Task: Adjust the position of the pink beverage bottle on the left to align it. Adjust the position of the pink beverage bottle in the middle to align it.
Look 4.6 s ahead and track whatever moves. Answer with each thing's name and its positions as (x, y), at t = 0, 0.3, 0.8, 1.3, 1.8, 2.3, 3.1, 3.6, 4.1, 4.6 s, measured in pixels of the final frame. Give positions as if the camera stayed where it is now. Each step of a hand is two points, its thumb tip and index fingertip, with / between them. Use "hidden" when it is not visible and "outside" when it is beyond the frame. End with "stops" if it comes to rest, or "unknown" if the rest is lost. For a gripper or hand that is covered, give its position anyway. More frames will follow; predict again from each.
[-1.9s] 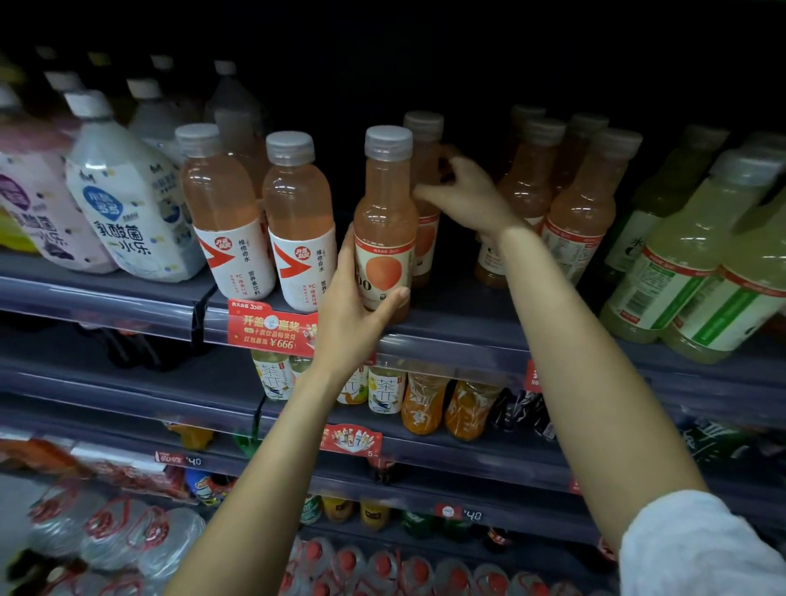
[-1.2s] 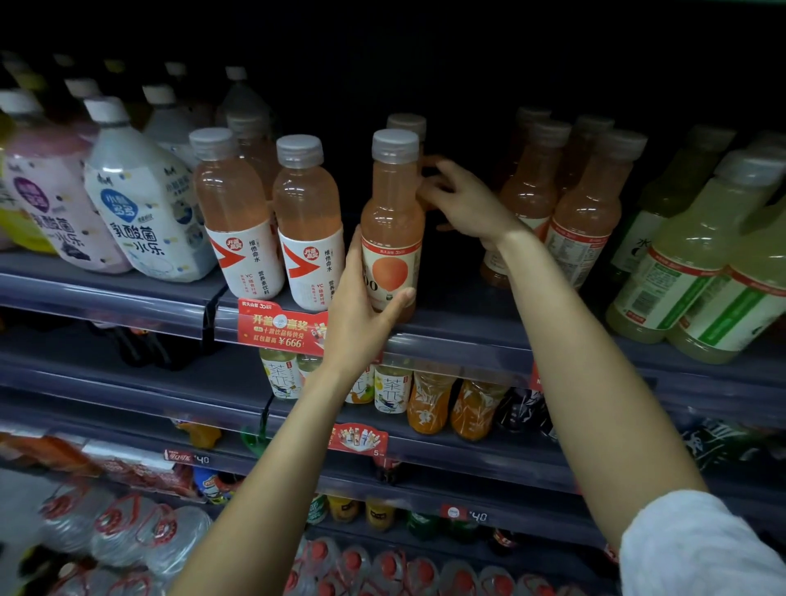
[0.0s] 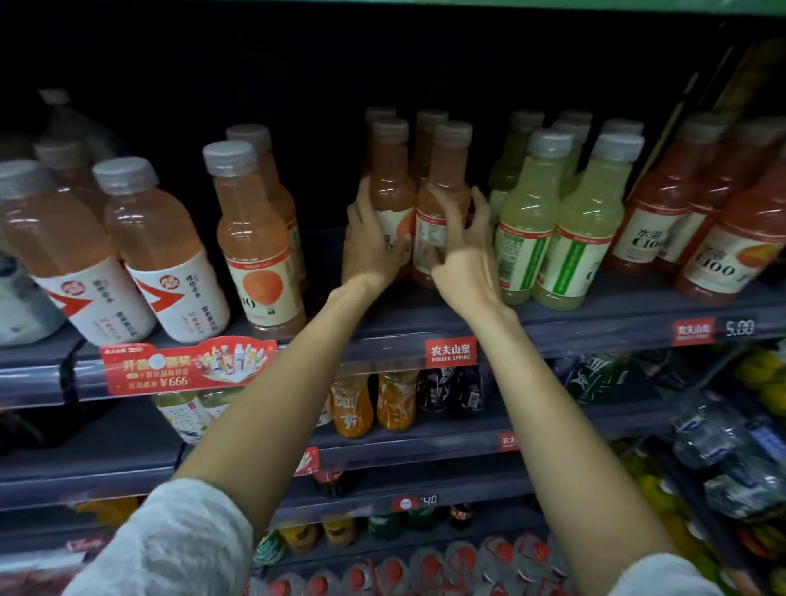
pink C100 drink bottle: (391, 203) (373, 234) (346, 238) (339, 239) (341, 237) (339, 237) (339, 240) (340, 239) (339, 239) (338, 233)
pink C100 drink bottle: (377, 172) (377, 172) (377, 172) (377, 172) (377, 172) (381, 188) (363, 202) (354, 205) stops
left hand: (410, 237)/(366, 177) (385, 276)/(337, 209) (283, 294)/(227, 255) (280, 298)/(226, 258) (369, 261)/(326, 186) (364, 257)/(319, 187) (367, 260)/(321, 186) (359, 266)/(325, 186) (359, 266)/(323, 186) (391, 272)/(385, 221)
right hand: (431, 248)/(431, 190) (414, 254)/(420, 210) (344, 289)/(376, 210) (335, 292)/(369, 211) (392, 188)/(382, 165) (370, 188)/(375, 185) (342, 171)/(358, 172) (342, 178)/(359, 173) (345, 182)/(357, 174) (436, 216)/(451, 163)

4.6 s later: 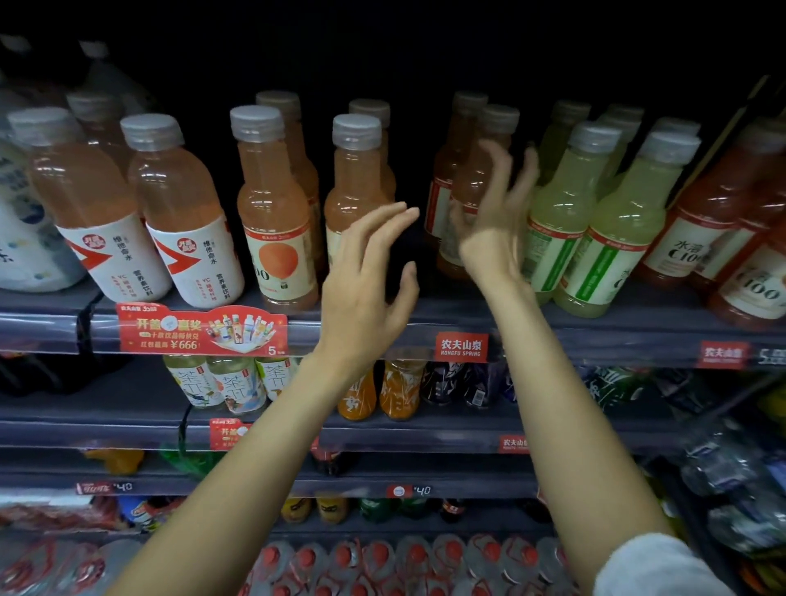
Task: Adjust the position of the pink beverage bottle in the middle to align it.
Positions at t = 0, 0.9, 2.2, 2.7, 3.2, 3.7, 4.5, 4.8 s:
pink C100 drink bottle: (476, 197) (441, 221) (433, 221) (434, 221) (437, 220) (440, 220) stops
pink C100 drink bottle: (452, 170) (452, 170) (459, 171) (448, 183) (441, 189) (439, 192) (445, 186) (445, 186)
left hand: (407, 258)/(406, 205) (467, 274)/(414, 200) (455, 201)/(409, 118) (452, 207)/(407, 133) (453, 205)/(416, 132) (448, 216)/(413, 157) (590, 236)/(539, 182) (586, 239)/(526, 195)
right hand: (460, 206)/(482, 151) (449, 239)/(466, 204) (435, 180)/(478, 134) (452, 160)/(459, 150) (449, 172)/(449, 148) (463, 170)/(459, 159) (621, 261)/(678, 227) (585, 258)/(649, 218)

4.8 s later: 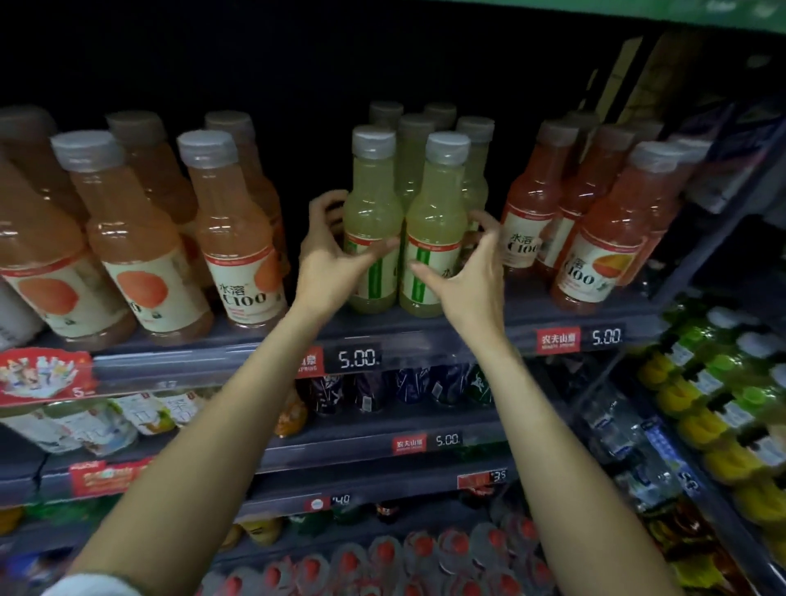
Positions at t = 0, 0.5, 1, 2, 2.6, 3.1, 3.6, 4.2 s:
green C100 drink bottle: (372, 221) (366, 229) (337, 233) (333, 236) (327, 239) (337, 235) stops
green C100 drink bottle: (436, 225) (445, 223) (445, 223) (415, 228) (359, 211) (340, 200) stops
left hand: (400, 243)/(350, 200) (394, 232)/(338, 183) (366, 244)/(306, 161) (355, 242)/(299, 156) (349, 242)/(292, 159) (360, 240)/(298, 163) (356, 240)/(291, 160) (363, 242)/(294, 176)
right hand: (409, 261)/(469, 215) (413, 279)/(419, 247) (343, 287)/(372, 229) (404, 183)/(431, 146) (342, 174)/(366, 137) (339, 165)/(346, 150) (361, 162)/(363, 149) (407, 168)/(433, 162)

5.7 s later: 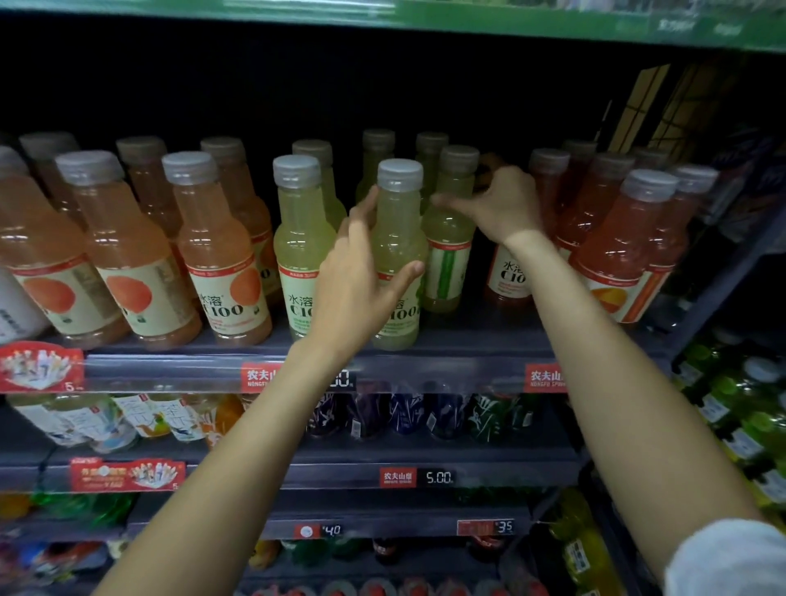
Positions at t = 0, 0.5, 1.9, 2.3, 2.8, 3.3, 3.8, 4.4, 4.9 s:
green C100 drink bottle: (397, 254) (395, 255) (396, 254) (395, 252) (395, 254) (395, 255) (395, 255) (395, 254) (422, 255)
green C100 drink bottle: (448, 231) (423, 229) (395, 221) stops
green C100 drink bottle: (426, 197) (426, 197) (431, 203) (433, 209) (452, 233) (461, 252) (479, 257) (495, 253) (525, 248)
left hand: (424, 261)/(368, 188) (423, 259)/(365, 186) (419, 259)/(363, 189) (419, 258)/(364, 187) (420, 258)/(362, 188) (436, 254)/(402, 204) (428, 254)/(398, 206) (422, 268)/(357, 201) (440, 293)/(386, 211)
right hand: (429, 194)/(459, 176) (411, 188)/(429, 172) (418, 223)/(439, 194) (418, 204)/(437, 170) (429, 227)/(467, 190) (432, 257)/(480, 188) (448, 254)/(502, 190) (464, 260)/(531, 189) (500, 250)/(569, 189)

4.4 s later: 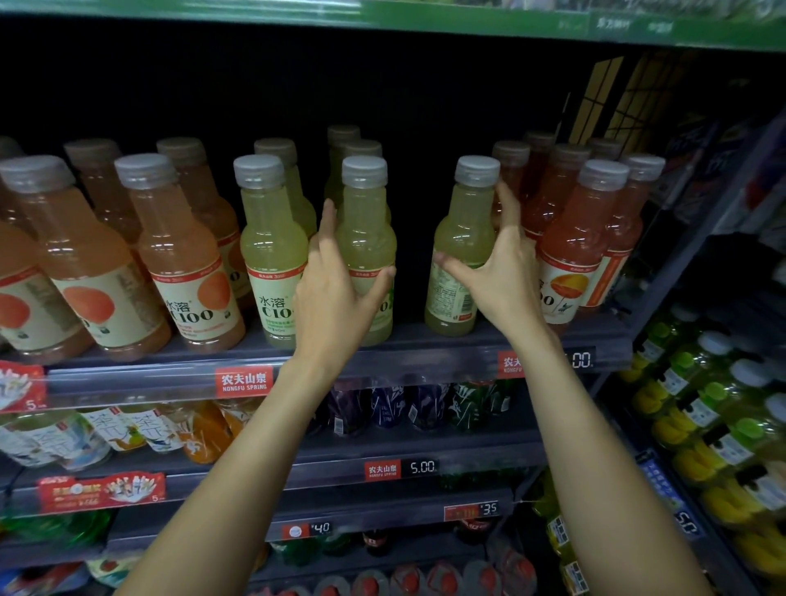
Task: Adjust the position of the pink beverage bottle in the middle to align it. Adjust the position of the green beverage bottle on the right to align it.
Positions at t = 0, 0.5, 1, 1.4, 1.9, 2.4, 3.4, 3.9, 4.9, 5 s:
green C100 drink bottle: (365, 251) (391, 251) (430, 250) stops
green C100 drink bottle: (362, 219) (362, 219) (362, 219) (365, 218) (398, 216) (406, 219) stops
green C100 drink bottle: (341, 197) (341, 197) (341, 197) (341, 197) (341, 197) (341, 197) (348, 214) (352, 221) (366, 225) (367, 225)
green C100 drink bottle: (463, 246) (490, 240) (517, 239) (509, 235) (509, 241) (498, 248) stops
left hand: (392, 264)/(323, 199) (412, 287)/(353, 208) (426, 276)/(379, 216) (451, 278)/(357, 199) (468, 284)/(419, 207) (385, 225)/(374, 192) (368, 216)/(336, 168) (371, 204)/(328, 132) (375, 191)/(337, 123) (382, 191)/(339, 127)
right hand: (433, 254)/(494, 181) (467, 242)/(529, 181) (488, 246)/(559, 180) (481, 240)/(547, 171) (482, 245)/(543, 176) (473, 253)/(533, 189) stops

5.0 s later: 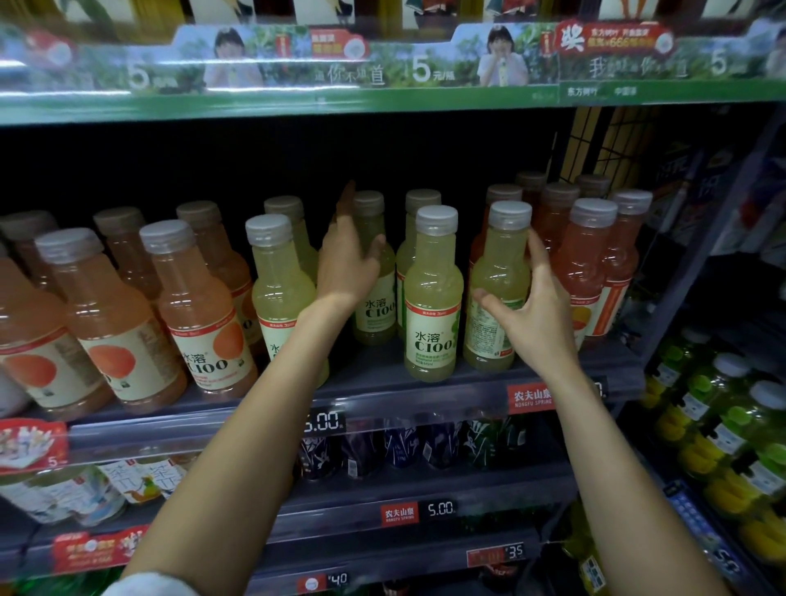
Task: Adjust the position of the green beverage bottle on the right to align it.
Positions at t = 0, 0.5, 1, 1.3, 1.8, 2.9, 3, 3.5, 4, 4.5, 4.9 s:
green C100 drink bottle: (499, 286) (498, 286) (525, 280) (456, 346) (357, 283) (365, 295) stops
left hand: (385, 238)/(342, 182) (373, 242)/(338, 175) (383, 294)/(375, 251) (412, 404)/(390, 325) (317, 338)/(285, 302) (391, 330)/(333, 280) (386, 333)/(336, 275) (297, 315)/(256, 281) (316, 332)/(250, 275) (405, 358)/(415, 328) (554, 323)/(522, 273)
right hand: (473, 289)/(526, 226) (474, 289)/(528, 226) (490, 285)/(571, 222) (420, 357)/(477, 264) (310, 307)/(371, 238) (324, 233)/(356, 185) (328, 234)/(360, 190) (344, 236)/(360, 205) (343, 244)/(364, 206) (520, 352)/(519, 336) (574, 327)/(604, 285)

